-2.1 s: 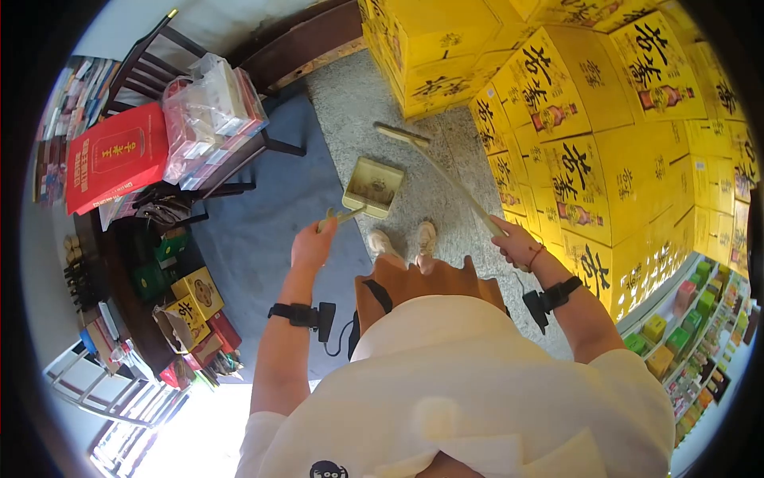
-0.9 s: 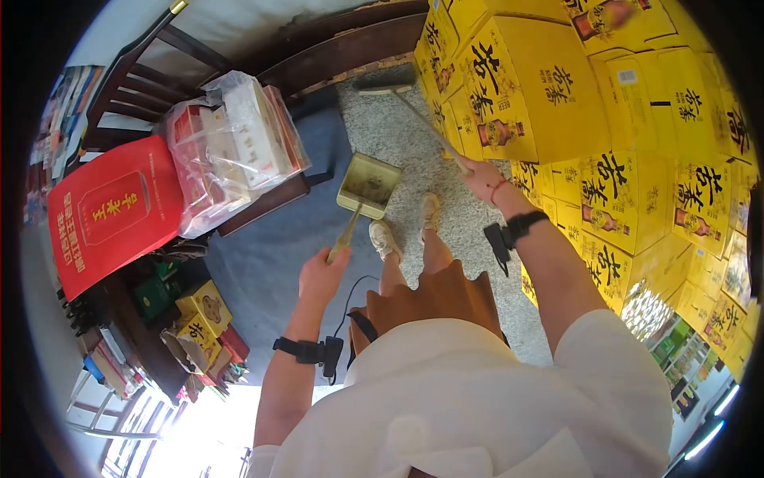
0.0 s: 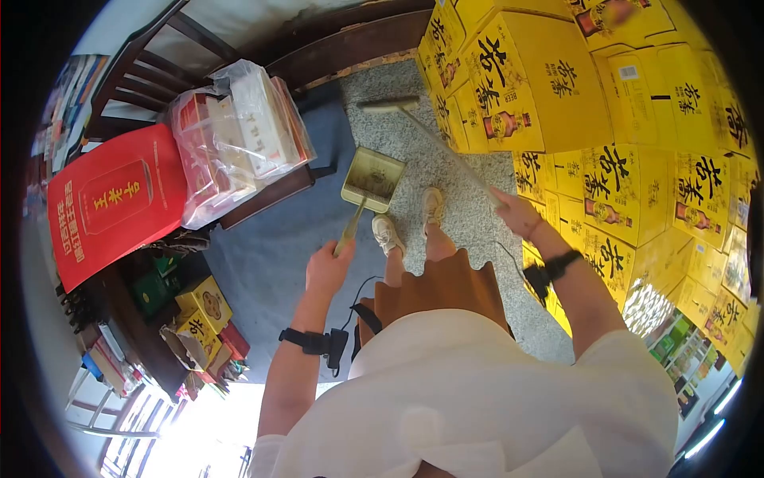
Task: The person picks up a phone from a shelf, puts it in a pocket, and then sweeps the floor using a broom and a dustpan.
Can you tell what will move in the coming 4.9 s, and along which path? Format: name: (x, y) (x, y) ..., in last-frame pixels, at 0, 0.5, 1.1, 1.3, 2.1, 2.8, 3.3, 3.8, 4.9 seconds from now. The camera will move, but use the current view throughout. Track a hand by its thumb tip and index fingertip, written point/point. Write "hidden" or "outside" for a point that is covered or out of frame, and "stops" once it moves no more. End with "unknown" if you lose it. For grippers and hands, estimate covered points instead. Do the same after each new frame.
long-handled beige broom: (439, 145) (426, 141) (403, 121) (426, 155) (432, 173) (500, 247) (481, 234) (515, 275) (490, 345)
long-handled olive dustpan: (372, 182) (369, 186) (369, 206) (364, 212) (392, 244) (437, 305) (440, 293) (438, 315) (419, 358)
left hand: (350, 244)/(342, 253) (344, 252)/(338, 260) (327, 271)/(324, 282) (329, 270)/(325, 281) (343, 287)/(335, 300) (370, 351)/(367, 362) (371, 351)/(372, 362) (391, 355)/(381, 360) (390, 372)/(377, 366)
right hand: (495, 208)/(489, 188) (482, 200)/(470, 179) (446, 164)/(433, 148) (485, 210)/(467, 186) (466, 220)/(457, 200) (541, 288)/(532, 275) (506, 254)/(507, 262) (556, 319)/(547, 306) (483, 378)/(490, 361)

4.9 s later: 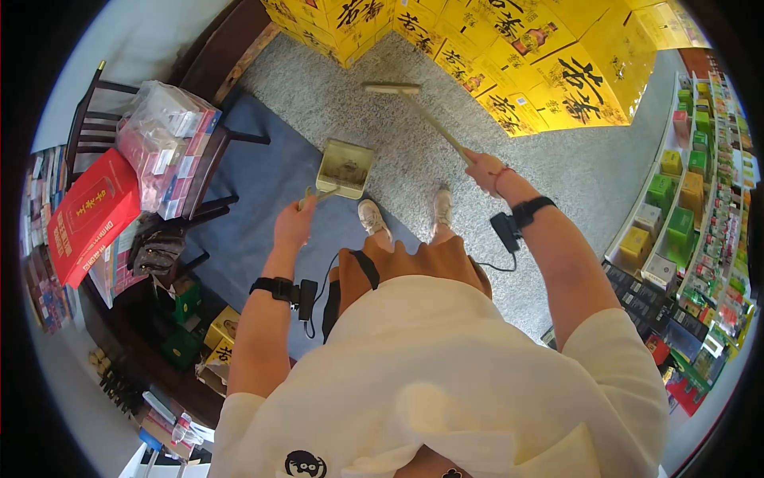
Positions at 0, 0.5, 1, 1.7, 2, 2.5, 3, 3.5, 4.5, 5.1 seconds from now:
long-handled beige broom: (433, 122) (439, 188) (504, 130) (537, 164) (533, 147) (533, 199) (537, 214) (547, 254) (581, 282) (574, 271)
long-handled olive dustpan: (345, 170) (375, 172) (436, 166) (474, 164) (479, 164) (479, 173) (492, 208) (501, 216) (564, 262) (559, 283)
left hand: (313, 198)/(310, 212) (330, 193)/(327, 212) (392, 196)/(384, 216) (432, 198)/(423, 215) (438, 202)/(428, 220) (432, 202)/(424, 221) (451, 231)/(438, 244) (463, 235)/(450, 247) (546, 283)/(532, 293) (539, 309)/(528, 321)
right hand: (466, 171)/(459, 149) (498, 224)/(481, 204) (523, 175)/(521, 155) (567, 213)/(559, 197) (540, 193)/(537, 180) (563, 253)/(557, 234) (530, 255)/(534, 241) (561, 307)/(560, 288) (592, 317)/(589, 302) (573, 312)/(574, 295)

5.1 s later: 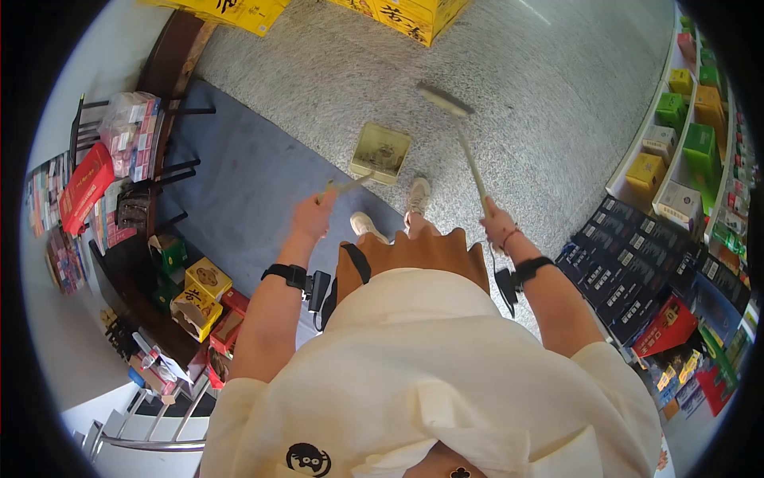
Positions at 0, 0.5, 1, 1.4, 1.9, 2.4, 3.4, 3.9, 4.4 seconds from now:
long-handled beige broom: (469, 158) (383, 141) (349, 160) (370, 189) (336, 215) (349, 237) (467, 257) (486, 306) (553, 287)
long-handled olive dustpan: (381, 154) (337, 165) (310, 218) (298, 242) (280, 270) (284, 281) (362, 279) (436, 297) (452, 306)
left hand: (333, 190)/(330, 211) (310, 231)/(311, 246) (291, 278)/(297, 289) (282, 301)/(290, 310) (270, 308)/(281, 318) (282, 321)/(291, 328) (332, 321)/(326, 322) (399, 322)/(390, 327) (411, 339)/(399, 344)
right hand: (480, 223)/(485, 198) (448, 189)/(435, 163) (425, 172)/(394, 165) (448, 220)/(430, 198) (391, 249)/(387, 228) (413, 291)/(401, 260) (495, 312)/(497, 283) (505, 349)/(506, 323) (547, 327)/(556, 305)

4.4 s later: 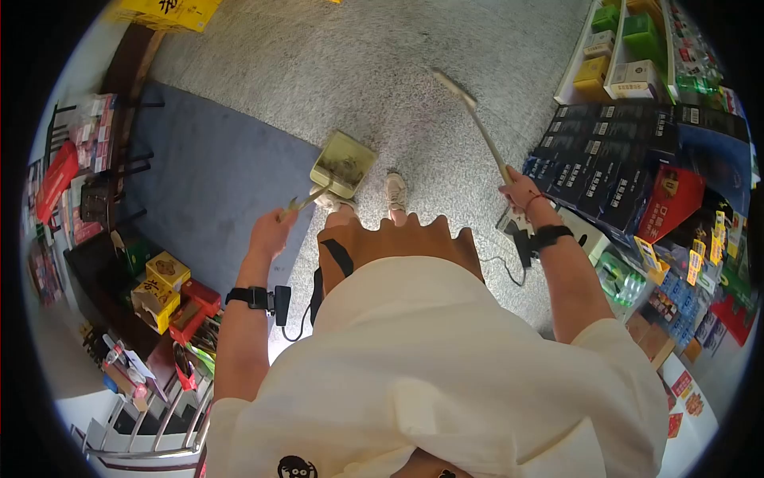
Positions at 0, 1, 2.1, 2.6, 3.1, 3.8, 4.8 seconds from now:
long-handled beige broom: (485, 135) (448, 204) (495, 242) (489, 266) (542, 237) (499, 287) (502, 292)
long-handled olive dustpan: (343, 165) (317, 243) (391, 258) (439, 258) (450, 262) (448, 269) (427, 305)
left hand: (294, 212)/(287, 227) (287, 280)/(285, 285) (347, 300)/(343, 311) (406, 298)/(396, 307) (415, 303)/(406, 313) (415, 311)/(406, 318) (394, 345)/(388, 352)
right hand: (498, 192)/(503, 165) (467, 267)/(477, 238) (515, 304)/(522, 275) (505, 315)/(506, 288) (548, 292)/(555, 267) (531, 325)/(525, 300) (530, 344)/(531, 320)

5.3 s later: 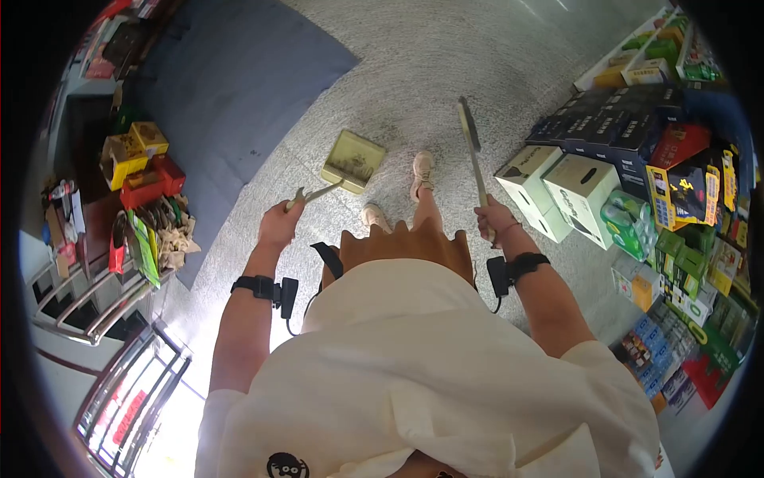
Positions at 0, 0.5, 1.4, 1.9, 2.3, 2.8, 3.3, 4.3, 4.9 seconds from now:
long-handled beige broom: (476, 170) (359, 172) (353, 165) (320, 130) (278, 193) (229, 146) (230, 119) (207, 148) (215, 120)
long-handled olive dustpan: (352, 163) (303, 201) (294, 188) (265, 199) (222, 225) (179, 219) (168, 180) (161, 176) (147, 193)
left hand: (302, 200)/(298, 216) (277, 239)/(281, 250) (285, 239)/(287, 245) (258, 249)/(269, 254) (229, 258)/(237, 261) (183, 247)/(193, 248) (165, 199)/(176, 207) (161, 203)/(171, 208) (150, 213)/(161, 219)
right hand: (473, 211)/(480, 195) (400, 229)/(397, 200) (428, 204)/(416, 175) (361, 162)/(352, 138) (334, 213)/(326, 184) (263, 177)/(264, 145) (256, 141)/(257, 120) (232, 141)/(232, 125) (236, 151)/(237, 127)

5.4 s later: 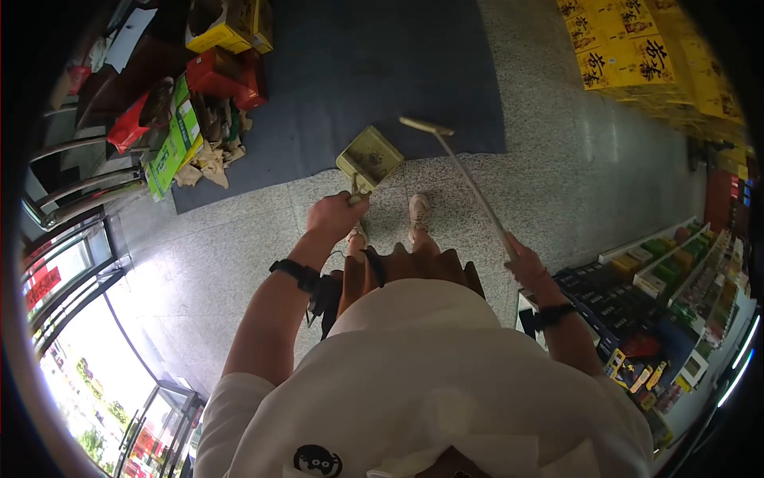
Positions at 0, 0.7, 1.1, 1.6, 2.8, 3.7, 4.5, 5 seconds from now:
long-handled beige broom: (470, 186) (479, 193) (455, 191) (354, 152) (249, 172) (262, 138) (239, 184) (224, 160)
long-handled olive dustpan: (370, 159) (402, 152) (377, 159) (282, 184) (227, 218) (217, 190) (192, 216) (174, 233)
left hand: (367, 202)/(351, 206) (391, 195)/(375, 201) (376, 199)/(362, 203) (265, 232)/(266, 237) (215, 271)/(223, 280) (195, 256)/(208, 270) (182, 247)/(194, 259) (169, 265)/(181, 275)
right hand: (507, 266)/(506, 233) (529, 273)/(523, 241) (498, 258)/(495, 225) (417, 215)/(411, 177) (298, 194)/(285, 181) (314, 151)/(300, 141) (290, 190)/(276, 175) (252, 188)/(254, 170)

